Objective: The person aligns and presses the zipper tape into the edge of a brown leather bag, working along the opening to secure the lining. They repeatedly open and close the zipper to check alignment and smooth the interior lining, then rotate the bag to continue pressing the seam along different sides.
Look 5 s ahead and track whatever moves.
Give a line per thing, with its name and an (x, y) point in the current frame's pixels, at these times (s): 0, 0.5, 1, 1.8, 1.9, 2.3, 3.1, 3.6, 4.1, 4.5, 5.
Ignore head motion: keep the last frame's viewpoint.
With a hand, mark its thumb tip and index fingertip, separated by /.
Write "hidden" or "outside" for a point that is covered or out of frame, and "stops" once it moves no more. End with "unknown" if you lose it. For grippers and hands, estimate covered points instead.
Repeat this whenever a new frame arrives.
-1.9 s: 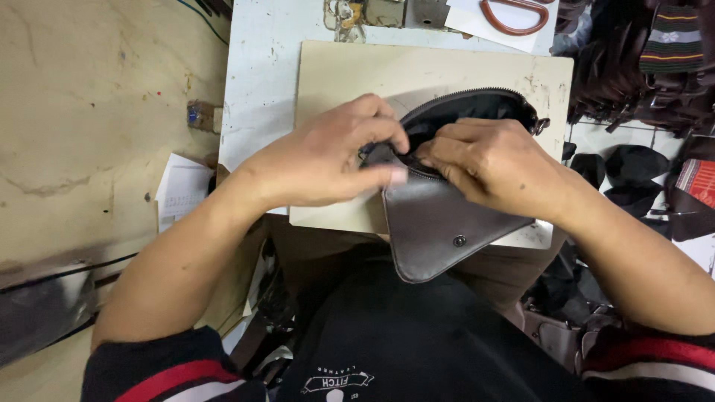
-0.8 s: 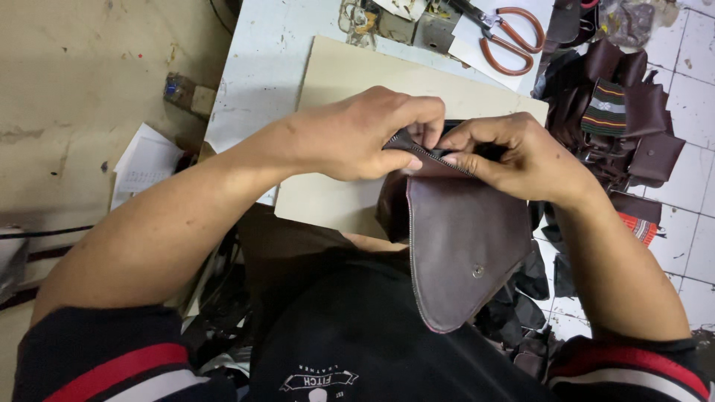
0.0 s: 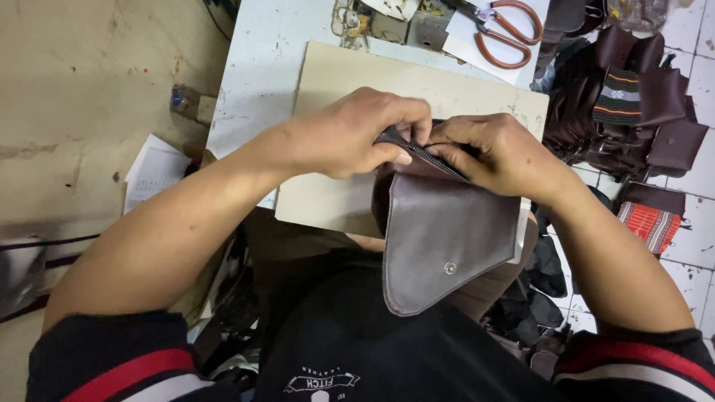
brown leather zipper bag: (447, 210) (445, 209) (436, 207) (415, 193) (414, 192) (415, 190) (421, 191) (427, 189) stops
left hand: (407, 162)/(418, 146) (399, 170)/(407, 154) (389, 175)/(397, 156) (377, 160)/(380, 152) (380, 162)/(378, 152) (382, 162)/(379, 154) (388, 159)/(384, 154) (398, 167)/(394, 161) (389, 172)/(392, 169) (399, 176)/(401, 160) (397, 174)/(397, 169)
right hand: (437, 153)/(425, 146) (435, 164)/(425, 163) (429, 172)/(412, 165) (408, 163)/(390, 158) (406, 163)/(391, 158) (409, 165)/(392, 157) (425, 168)/(399, 161) (451, 177)/(410, 169) (453, 164)/(417, 150) (449, 181)/(414, 168) (457, 191)/(415, 178)

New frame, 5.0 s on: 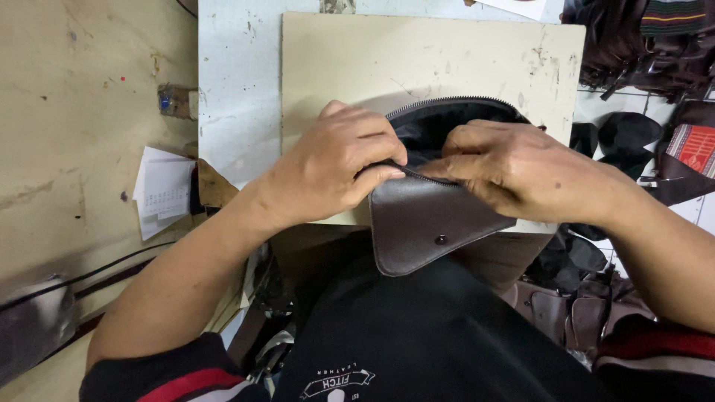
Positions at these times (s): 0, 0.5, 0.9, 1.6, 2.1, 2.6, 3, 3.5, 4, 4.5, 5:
brown leather zipper bag: (442, 185) (447, 183) (457, 198) (460, 219) (458, 225) (454, 223) (452, 225) (451, 223) (472, 222) (449, 205) (451, 203)
left hand: (400, 172)/(399, 166) (389, 173)/(392, 185) (391, 221)/(395, 223) (385, 237)/(381, 219) (383, 225)/(373, 221) (380, 216)/(371, 212) (381, 218)/(372, 210) (390, 204)/(392, 212) (407, 188)/(411, 214) (394, 176)/(397, 175) (400, 173)/(400, 167)
right hand: (473, 180)/(422, 172) (417, 198)/(424, 191) (433, 226)/(422, 218) (416, 246)/(402, 224) (417, 245)/(402, 226) (413, 246)/(399, 226) (408, 247)/(390, 225) (455, 242)/(442, 208) (513, 224)/(504, 197) (527, 187)/(523, 160) (521, 181)/(520, 159)

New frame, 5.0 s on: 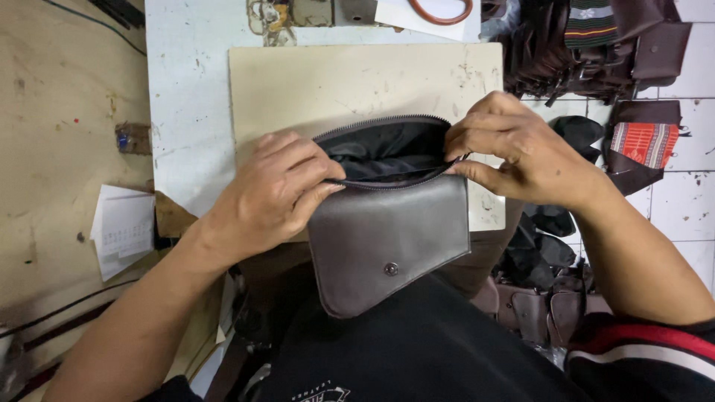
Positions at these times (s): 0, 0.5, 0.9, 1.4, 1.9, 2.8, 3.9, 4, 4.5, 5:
brown leather zipper bag: (389, 205) (386, 208) (383, 202) (387, 213) stops
left hand: (340, 183)/(339, 177) (333, 179)/(338, 172) (336, 180)/(341, 171) (332, 192)/(342, 186) (348, 208)/(344, 191) (346, 207)/(345, 201) (353, 215)/(351, 214) (353, 216)/(351, 216) (354, 208)/(349, 214) (365, 239)/(363, 237)
right hand: (447, 179)/(445, 160) (430, 174)/(424, 155) (417, 185)/(411, 163) (425, 188)/(415, 168) (423, 187)/(416, 175) (397, 207)/(389, 186) (372, 217)/(372, 205) (374, 219)/(371, 206) (390, 193)/(406, 209) (428, 210)/(416, 217)

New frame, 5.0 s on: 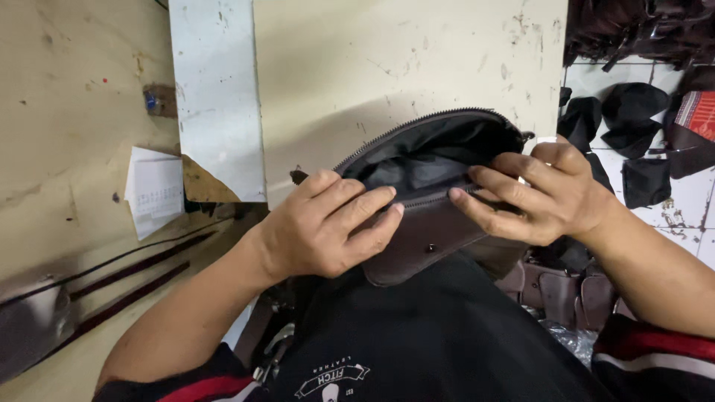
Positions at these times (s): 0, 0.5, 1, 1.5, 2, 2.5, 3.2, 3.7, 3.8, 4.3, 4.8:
brown leather zipper bag: (422, 194) (419, 187) (416, 176) (409, 175) (413, 215) (440, 204) (454, 205) (437, 213) (435, 197) (425, 192) (430, 184)
left hand: (397, 216)/(394, 213) (384, 204)/(393, 202) (382, 181)/(389, 188) (377, 169)/(384, 176) (382, 171)/(384, 175) (378, 154)/(366, 155) (396, 177)/(396, 175) (362, 168)/(363, 167) (364, 166)/(363, 166) (373, 144)/(374, 127) (356, 146)/(385, 130)
right hand: (469, 186)/(454, 194) (481, 177)/(466, 182) (487, 142)/(501, 156) (471, 149)/(467, 140) (425, 168)/(440, 167) (512, 153)/(535, 150) (424, 184)/(432, 178) (513, 156)/(522, 160) (492, 181)/(521, 167) (384, 125)/(401, 129) (501, 102)/(503, 111)

